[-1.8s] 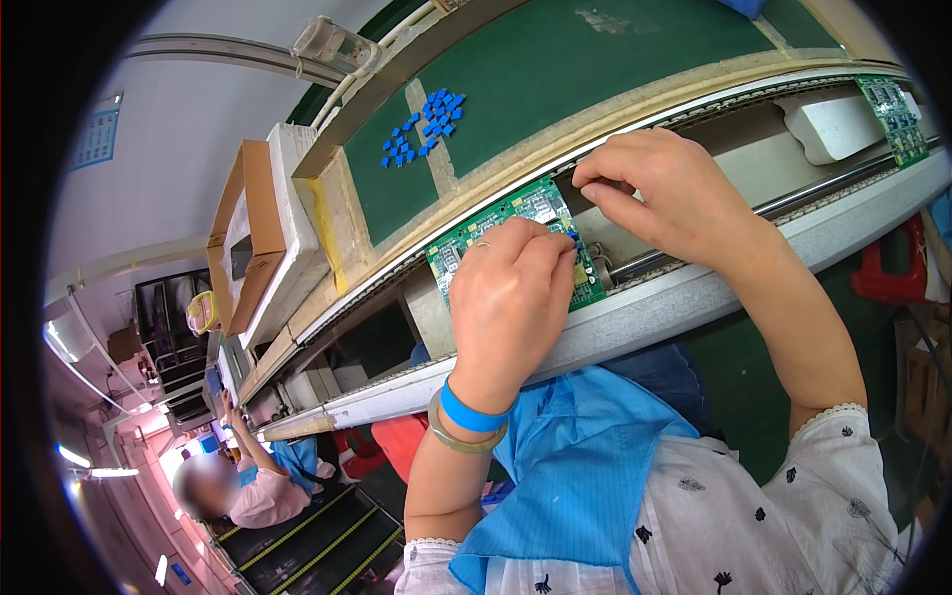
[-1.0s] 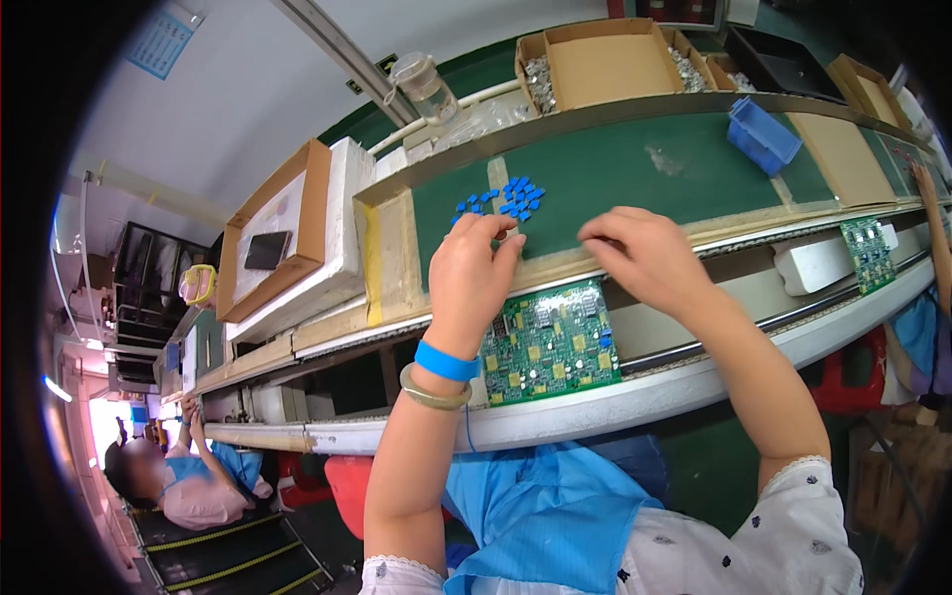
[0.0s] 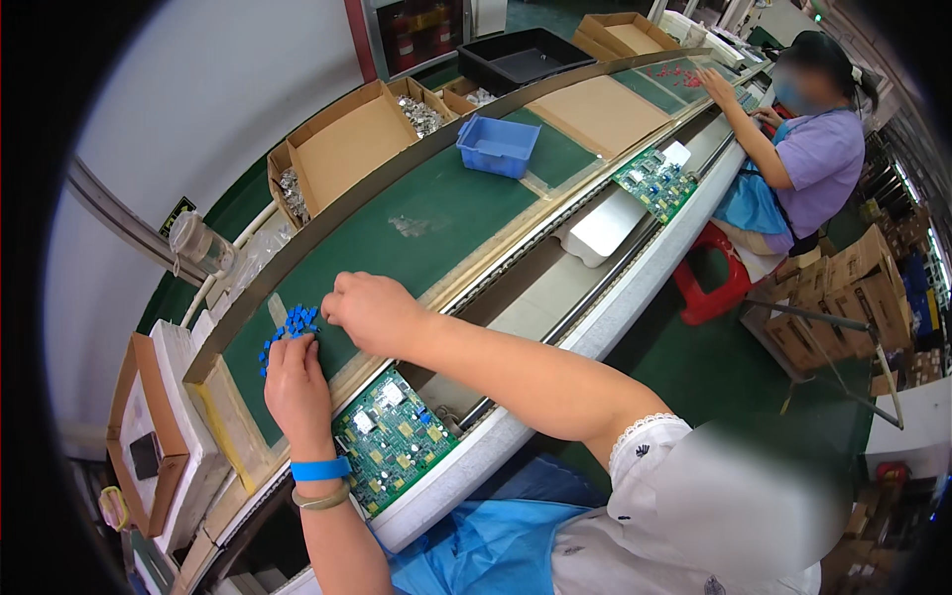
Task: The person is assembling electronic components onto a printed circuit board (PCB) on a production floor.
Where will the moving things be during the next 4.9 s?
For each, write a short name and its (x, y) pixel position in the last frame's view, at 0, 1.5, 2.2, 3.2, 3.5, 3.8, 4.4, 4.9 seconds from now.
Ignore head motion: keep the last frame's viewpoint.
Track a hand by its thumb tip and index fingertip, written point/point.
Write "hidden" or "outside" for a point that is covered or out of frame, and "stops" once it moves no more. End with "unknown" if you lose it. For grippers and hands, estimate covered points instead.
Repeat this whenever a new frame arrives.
small blue capacitor: hidden (317, 430) (340, 429) hidden hidden hidden (393, 439) (393, 437)
left hand: (309, 347)/(307, 339) (304, 426)/(315, 415) (340, 440)/(333, 419) (389, 446)/(387, 440) (387, 446)/(388, 441) (388, 446)/(387, 442) stops
right hand: (338, 324)/(335, 319) (406, 421)/(398, 416) (404, 412)/(394, 403) (397, 390)/(392, 379) stops

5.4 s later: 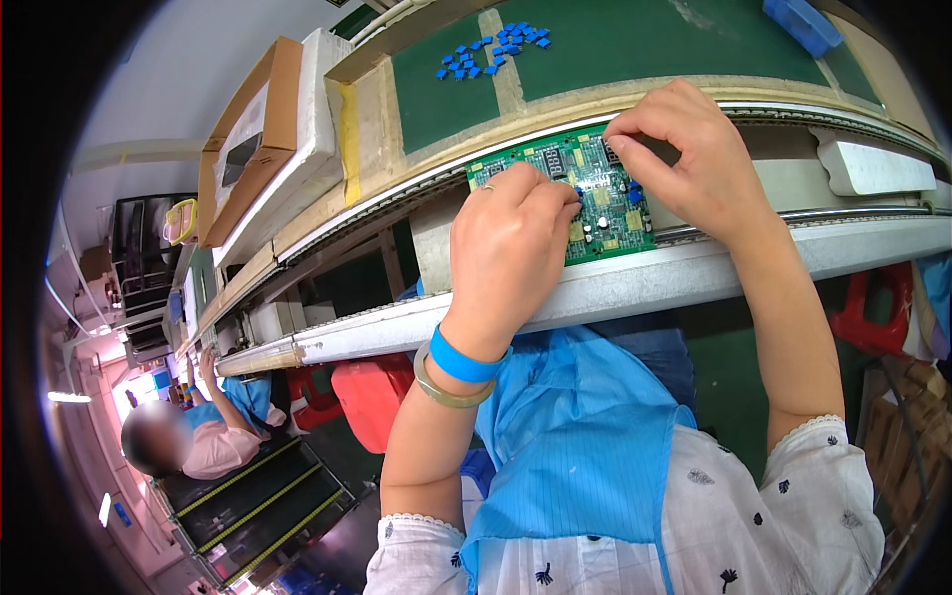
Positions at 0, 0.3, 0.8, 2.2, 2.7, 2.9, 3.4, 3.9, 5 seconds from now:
small blue capacitor: hidden hidden hidden hidden (526, 168) (514, 199) (521, 206) (532, 209) hidden
small blue capacitor: hidden hidden hidden hidden (450, 149) (445, 183) (443, 202) (491, 212) hidden
left hand: (566, 208)/(565, 201) (567, 206)/(566, 201) (569, 210)/(566, 208) (498, 81)/(491, 84) (439, 148)/(454, 130) (430, 183)/(445, 162) (431, 212)/(444, 189) (478, 220)/(481, 199) (513, 228)/(518, 214)
right hand: (624, 146)/(624, 136) (622, 145)/(621, 132) (623, 145)/(624, 134) (516, 60)/(511, 60) (541, 163)/(529, 156) (534, 196)/(520, 189) (543, 208)/(532, 200) (549, 203)/(540, 192) (563, 158)/(556, 150)

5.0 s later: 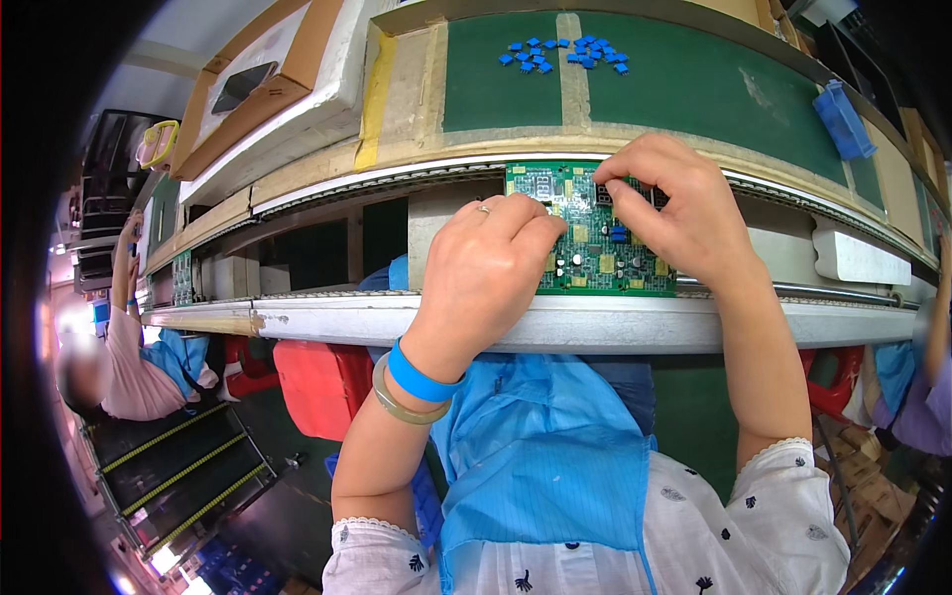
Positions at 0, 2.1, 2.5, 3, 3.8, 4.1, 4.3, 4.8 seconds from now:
green circuit board: (589, 229) (816, 238) (894, 274) (901, 271) (901, 271) hidden hidden hidden
right hand: (618, 189)/(610, 177) (745, 250)/(753, 245) (860, 242)/(863, 236) (834, 150)/(841, 169) (728, 60)/(681, 50) (754, 84)/(735, 73) (750, 75)/(730, 69) (773, 89)/(752, 78)

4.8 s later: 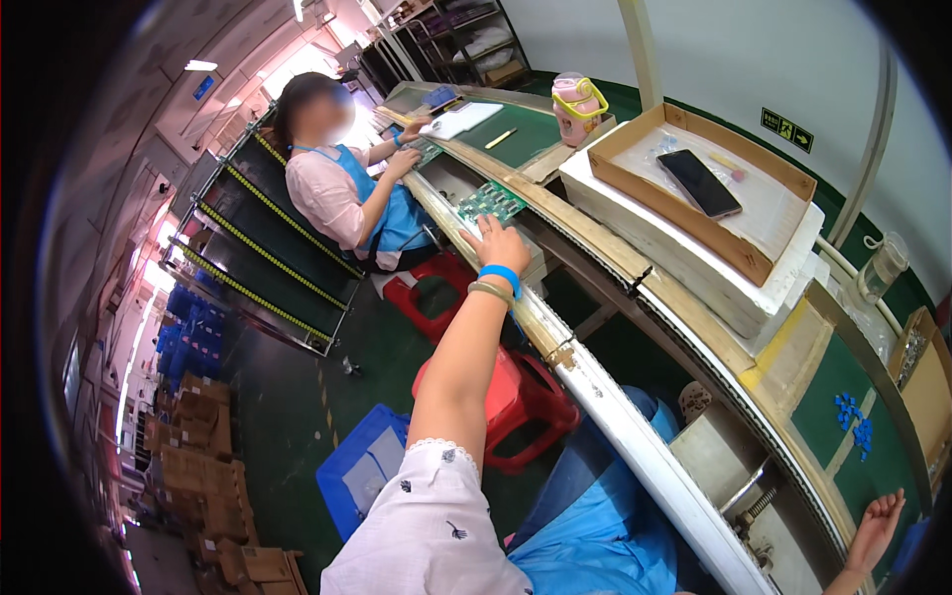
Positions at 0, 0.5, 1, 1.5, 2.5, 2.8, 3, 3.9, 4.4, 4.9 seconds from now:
green circuit board: (491, 207) (507, 220) (563, 267) (654, 353) (776, 516) stops
small blue capacitor: hidden hidden hidden hidden hidden hidden hidden hidden (876, 445) (874, 493)
small blue capacitor: hidden hidden hidden hidden hidden hidden hidden hidden (846, 421) (814, 452)
left hand: (522, 248)/(507, 234) (542, 265)/(522, 254) (606, 317)/(577, 304) (685, 425)/(662, 401) (843, 440)/(854, 428) (844, 429)/(846, 422) (841, 423)/(844, 418) (846, 416)/(851, 410) (852, 410)/(852, 409) (809, 442)/(817, 436)
right hand: (901, 502)/(899, 487) (901, 499)/(899, 483) (899, 491)/(895, 476) (896, 492)/(891, 479) (848, 449)/(858, 446) (843, 435)/(852, 434) (835, 430)/(844, 429) (862, 443)/(866, 434) (867, 443)/(869, 436) (864, 490)/(868, 476)

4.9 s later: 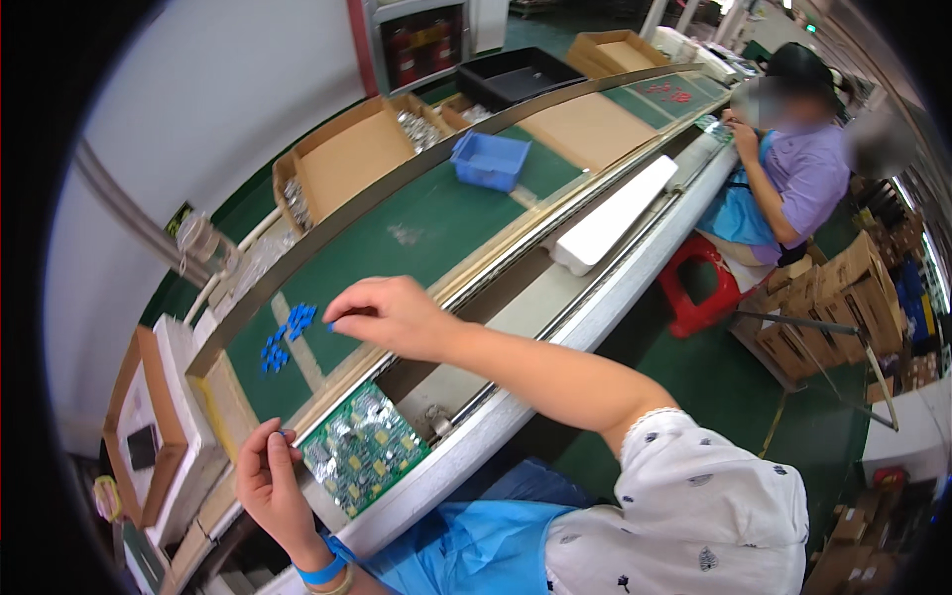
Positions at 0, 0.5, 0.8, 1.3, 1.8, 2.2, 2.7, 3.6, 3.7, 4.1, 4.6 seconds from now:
small blue capacitor: (330, 326) (379, 348) (381, 344) (414, 383) (403, 410) stops
small blue capacitor: (307, 397) (333, 445) (350, 472) (381, 469) (386, 472) (400, 434) hidden hidden hidden (406, 418) (406, 418)
left hand: (272, 436)/(272, 421) (345, 484)/(346, 477) (341, 477)/(338, 465) (376, 478)/(369, 469) (384, 481)/(375, 473) (398, 442)/(394, 434) (402, 425)/(400, 418) (402, 424)/(403, 418) (402, 425)/(401, 418) (323, 424)/(316, 419) (296, 347)/(293, 340)
right hand: (341, 327)/(332, 317) (381, 353)/(374, 343) (388, 349)/(380, 339) (430, 380)/(417, 371) (423, 400)/(409, 397) (423, 392)/(408, 384) (423, 382)/(412, 376) (424, 382)/(412, 374) (423, 378)/(411, 373) (407, 366)/(399, 360) (331, 305)/(328, 297)

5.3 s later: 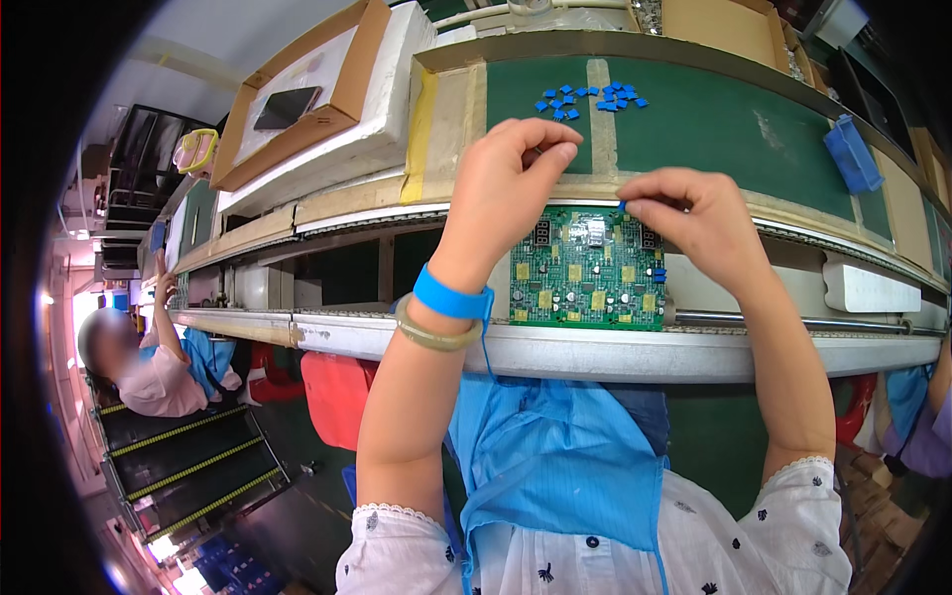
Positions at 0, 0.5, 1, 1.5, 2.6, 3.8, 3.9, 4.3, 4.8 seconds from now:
small blue capacitor: (622, 205) (611, 247) (609, 259) (606, 264) hidden (608, 271) stops
small blue capacitor: hidden (574, 233) (567, 250) (569, 265) hidden (608, 278) stops
left hand: (567, 152)/(570, 139) (560, 229)/(571, 217) (556, 255)/(563, 237) (557, 271)/(564, 253) (596, 277)/(603, 273) (561, 155)/(558, 147) (571, 130)/(567, 121) (572, 114)/(566, 104) (572, 124)/(564, 115)
right hand: (637, 205)/(623, 189) (629, 256)/(618, 240) (628, 262)/(617, 246) (627, 268)/(617, 255) (646, 233)/(646, 221) (643, 139)/(641, 131) (634, 122)/(630, 114) (601, 105)/(598, 94) (612, 126)/(603, 113)

